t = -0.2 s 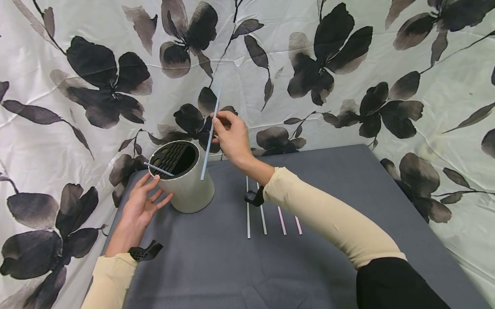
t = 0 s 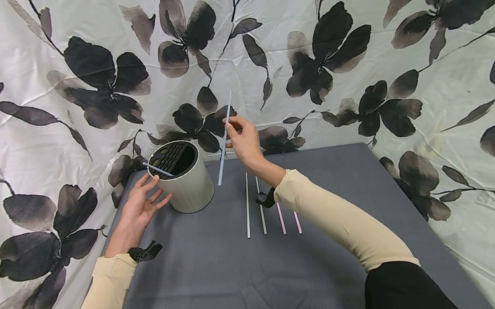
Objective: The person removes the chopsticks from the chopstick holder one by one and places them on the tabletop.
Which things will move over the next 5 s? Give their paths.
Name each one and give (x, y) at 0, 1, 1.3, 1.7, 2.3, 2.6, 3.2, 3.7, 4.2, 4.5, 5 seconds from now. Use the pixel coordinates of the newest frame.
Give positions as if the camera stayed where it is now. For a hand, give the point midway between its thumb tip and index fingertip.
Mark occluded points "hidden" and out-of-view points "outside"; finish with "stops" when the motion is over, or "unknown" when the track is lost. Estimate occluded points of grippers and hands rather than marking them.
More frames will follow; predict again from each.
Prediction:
blue chopstick: (225, 138) (292, 189) (303, 195) (311, 200) (310, 201) (310, 203) (308, 207) stops
right hand: (230, 122) (295, 171) (306, 177) (313, 185) (312, 185) (310, 180) (269, 165) (220, 156) (177, 164) (167, 171) (164, 178)

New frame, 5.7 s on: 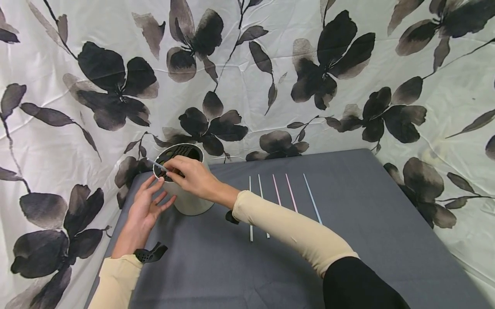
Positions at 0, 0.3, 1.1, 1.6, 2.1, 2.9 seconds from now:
blue chopstick: (163, 169) (161, 169) (192, 148) (249, 150) (295, 178) (330, 206)
right hand: (170, 173) (166, 172) (194, 145) (254, 134) (297, 158) (329, 187)

